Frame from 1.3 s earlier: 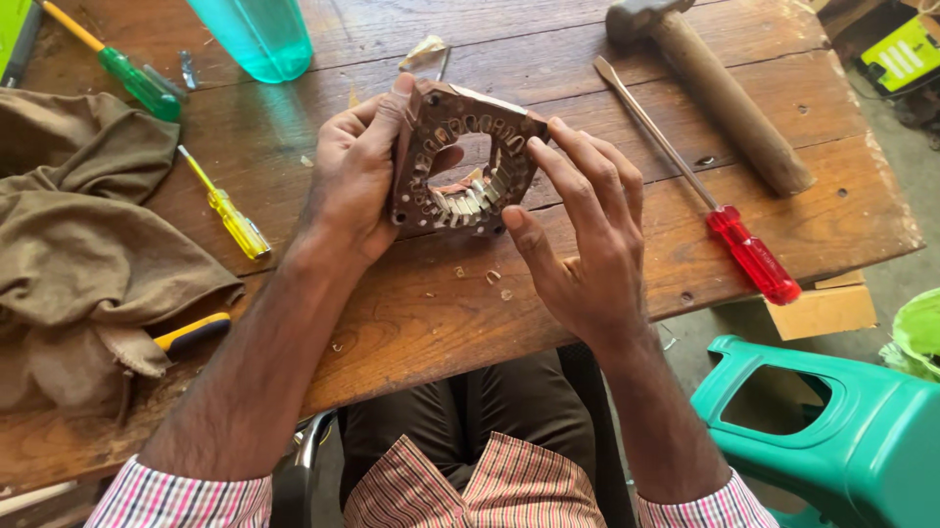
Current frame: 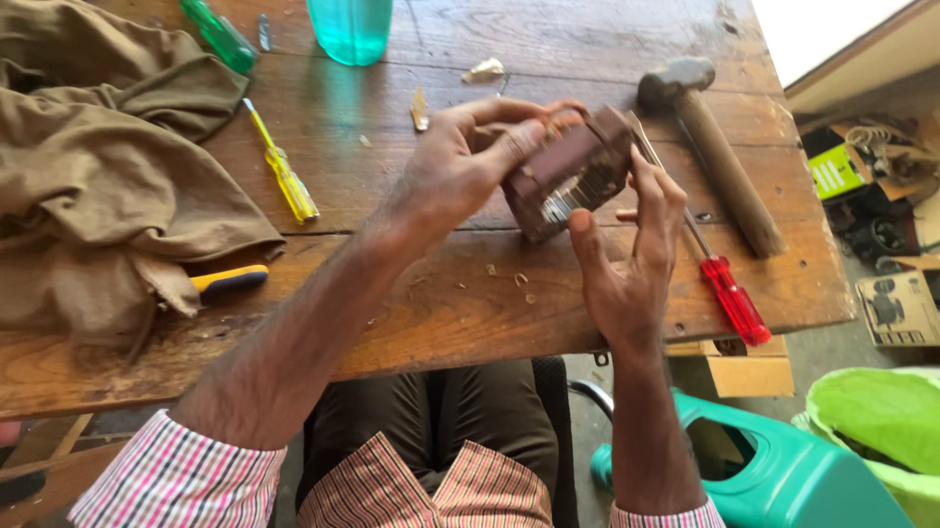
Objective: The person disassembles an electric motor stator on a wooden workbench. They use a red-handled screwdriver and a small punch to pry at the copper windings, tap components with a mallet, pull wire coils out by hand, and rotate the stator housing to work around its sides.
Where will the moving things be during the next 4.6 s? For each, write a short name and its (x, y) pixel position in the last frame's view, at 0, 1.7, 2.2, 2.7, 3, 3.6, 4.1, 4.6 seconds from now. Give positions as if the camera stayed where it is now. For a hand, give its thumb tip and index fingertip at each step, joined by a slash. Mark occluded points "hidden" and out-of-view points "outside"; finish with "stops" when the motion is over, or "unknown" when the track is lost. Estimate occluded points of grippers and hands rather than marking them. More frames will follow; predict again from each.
square brown motor stator: (570, 173) (461, 151) (479, 150) (486, 148) (489, 149) (491, 147) (490, 147) (502, 153)
thin metal punch: (476, 133) (476, 133) (476, 133) (550, 125) (613, 118) (522, 138) (501, 125) (510, 150)
left hand: (533, 134)/(542, 120) (455, 132)/(455, 87) (488, 140)/(475, 85) (503, 135)/(488, 81) (513, 131)/(493, 74) (511, 132)/(494, 82) (504, 131)/(497, 79) (505, 126)/(521, 102)

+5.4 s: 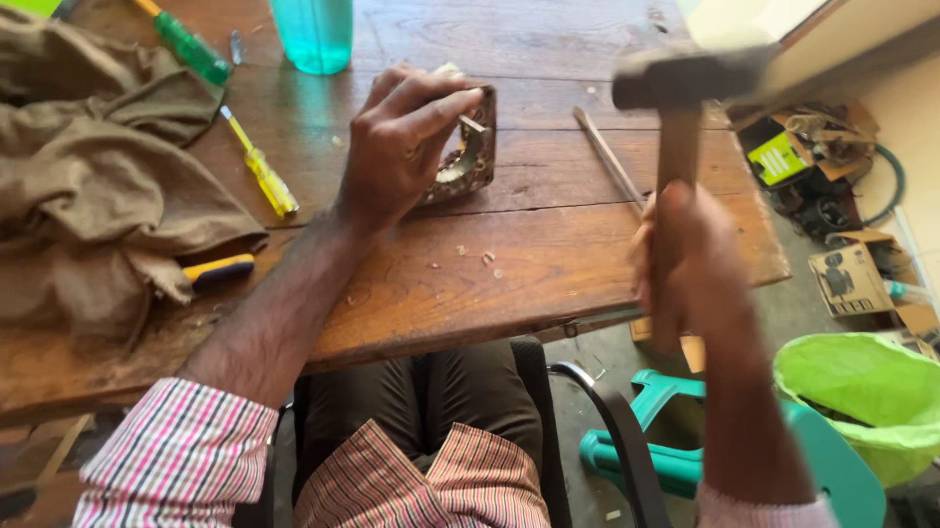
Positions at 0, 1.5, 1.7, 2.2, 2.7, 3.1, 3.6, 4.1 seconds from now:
square brown motor stator: (460, 144) (462, 144) (453, 145) (456, 143) (462, 142) (457, 142) (465, 146) (441, 128)
wooden-handled hammer: (680, 154) (635, 200) (528, 180) (558, 179) (584, 198) (551, 231) (616, 136) hidden
thin metal punch: (470, 123) (459, 107) (445, 102) (450, 102) (454, 116) (450, 117) (455, 123) (368, 12)
left hand: (467, 109)/(477, 89) (471, 92)/(482, 66) (464, 89)/(479, 60) (469, 93)/(481, 59) (478, 95)/(488, 64) (464, 104)/(483, 61) (473, 112)/(480, 72) (380, 28)/(378, 10)
right hand: (672, 184)/(644, 214) (564, 228)/(565, 246) (523, 228)/(539, 238) (526, 226)/(547, 238) (538, 236)/(537, 249) (513, 248)/(529, 239) (598, 161)/(632, 167) (548, 76)/(555, 67)

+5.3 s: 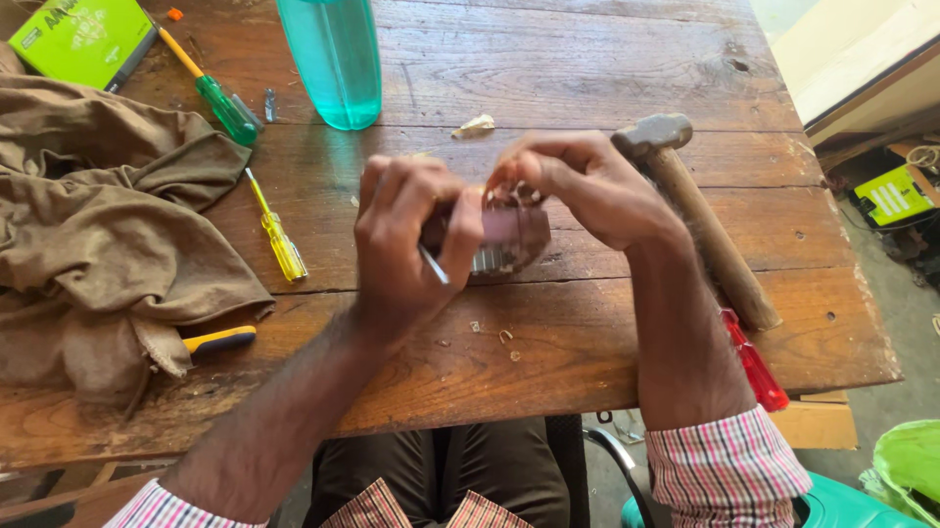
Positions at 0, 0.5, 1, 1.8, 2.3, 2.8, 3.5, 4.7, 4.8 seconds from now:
square brown motor stator: (499, 232) (488, 228) (486, 225) (500, 262) hidden hidden (481, 249) (475, 227) (472, 233)
thin metal punch: (433, 264) (424, 243) (414, 238) (407, 291) hidden hidden (403, 230) (387, 109) (380, 102)
small copper wire bundle: (496, 192) (485, 163) (499, 152) (641, 66) hidden hidden hidden hidden hidden
left hand: (468, 194)/(456, 195) (463, 191)/(468, 171) (452, 182)/(462, 168) (460, 238)/(476, 216) unknown
right hand: (518, 166)/(500, 169) (506, 145)/(490, 157) (517, 133)/(497, 153) (664, 46)/(637, 57) outside (877, 413)/(886, 413) (752, 329)/(773, 318) (526, 212)/(526, 164) (524, 221)/(524, 174)

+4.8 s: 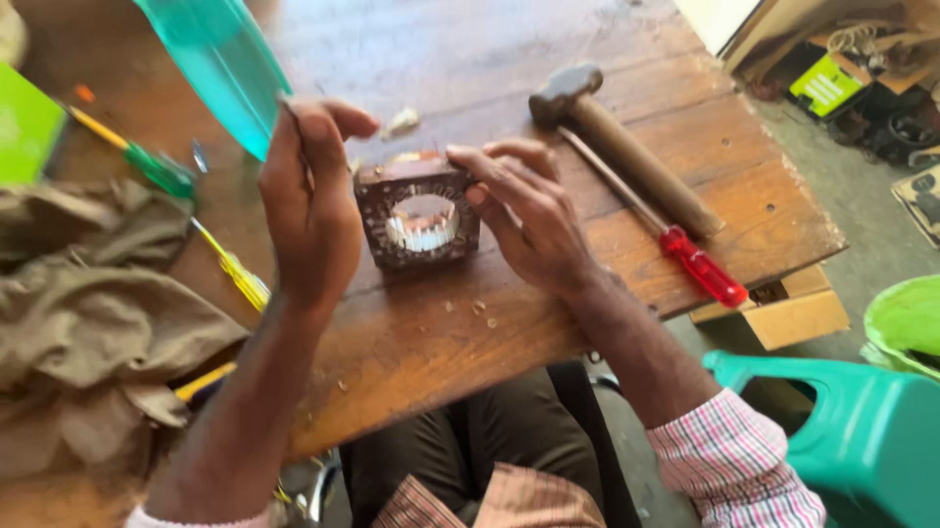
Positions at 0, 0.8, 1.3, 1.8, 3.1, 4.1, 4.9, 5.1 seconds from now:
square brown motor stator: (420, 216) (438, 215) (446, 173) stops
wooden-handled hammer: (620, 147) (620, 147) (620, 147) (620, 147) (620, 147) (606, 123) (580, 206) (580, 235)
thin metal punch: (291, 113) (399, 210) (350, 132) (360, 117) (401, 171) (440, 154) (432, 148) (430, 148)
left hand: (319, 115)/(360, 127) (409, 200)/(401, 200) (360, 136)/(411, 144) (372, 123)/(417, 128) (435, 159)/(429, 129) (443, 148)/(445, 135) (432, 143)/(438, 133) (428, 140)/(435, 128)
right hand: (466, 191)/(454, 148) (507, 218)/(473, 203) (500, 183)/(509, 155) (500, 178)/(508, 151) (475, 143)/(479, 115) (612, 152)/(641, 138) (563, 251)/(598, 243) (538, 263)/(572, 260)

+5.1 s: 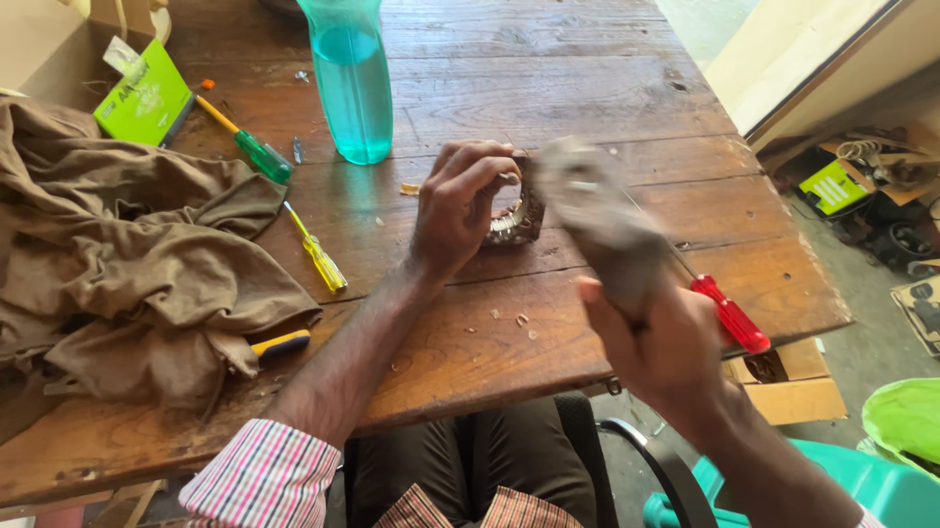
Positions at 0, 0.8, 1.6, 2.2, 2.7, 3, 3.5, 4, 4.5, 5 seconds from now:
wooden-handled hammer: (629, 267) (647, 278) (656, 285) (614, 255) (651, 284) (648, 265) (628, 268) (655, 246) (649, 270) (643, 290)
thin metal punch: (505, 176) (509, 171) (513, 175) (509, 175) (519, 176) (503, 167) (509, 173) (505, 177) (522, 183) (526, 183)
left hand: (504, 169)/(513, 160) (517, 162)/(522, 150) (520, 167)/(529, 154) (516, 160)/(528, 150) (525, 160)/(536, 149) (517, 155)/(526, 140) (513, 166)/(526, 146) (525, 183)/(516, 114) (543, 166)/(545, 151) (540, 166)/(545, 150)
right hand: (587, 286)/(616, 289) (583, 283)/(615, 282) (592, 287)/(613, 299) (587, 286)/(614, 298) (592, 279)/(610, 289) (595, 282)/(617, 293) (587, 282)/(607, 290) (621, 279)/(632, 295) (608, 297)/(633, 307) (588, 289)/(608, 304)

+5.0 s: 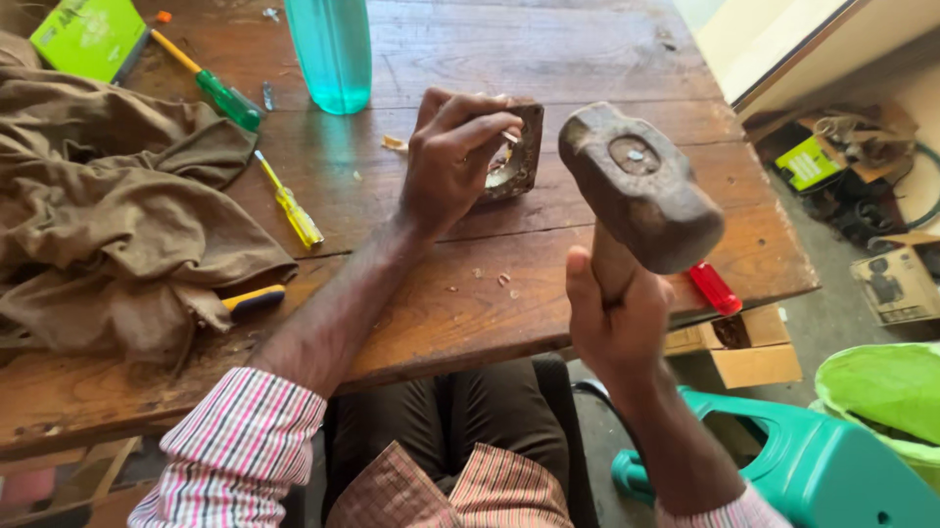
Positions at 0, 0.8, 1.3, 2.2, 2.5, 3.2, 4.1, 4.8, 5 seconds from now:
square brown motor stator: (508, 153) (506, 157) (490, 144) (488, 147) (479, 149) (505, 138) (510, 143) (527, 150) (531, 148)
wooden-handled hammer: (620, 246) (596, 194) (671, 155) (669, 175) stops
thin metal punch: (508, 136) (512, 134) (500, 129) (497, 129) (507, 134) (550, 119) (540, 125) (550, 128) (542, 127)
left hand: (523, 119)/(528, 102) (524, 109)/(531, 94) (511, 133)/(489, 23) (452, 124)/(458, 54) (439, 116)/(452, 132) (483, 166)/(480, 135) (477, 158)/(474, 109) (509, 191)/(510, 88) (540, 208)/(519, 93)
right hand: (566, 245)/(585, 262) (581, 241)/(592, 250) (651, 179)/(687, 172) (513, 148)/(525, 132) (539, 142)/(545, 134) (583, 116)/(584, 103) (553, 132)/(568, 125) (558, 124)/(581, 128) (558, 128)/(578, 131)

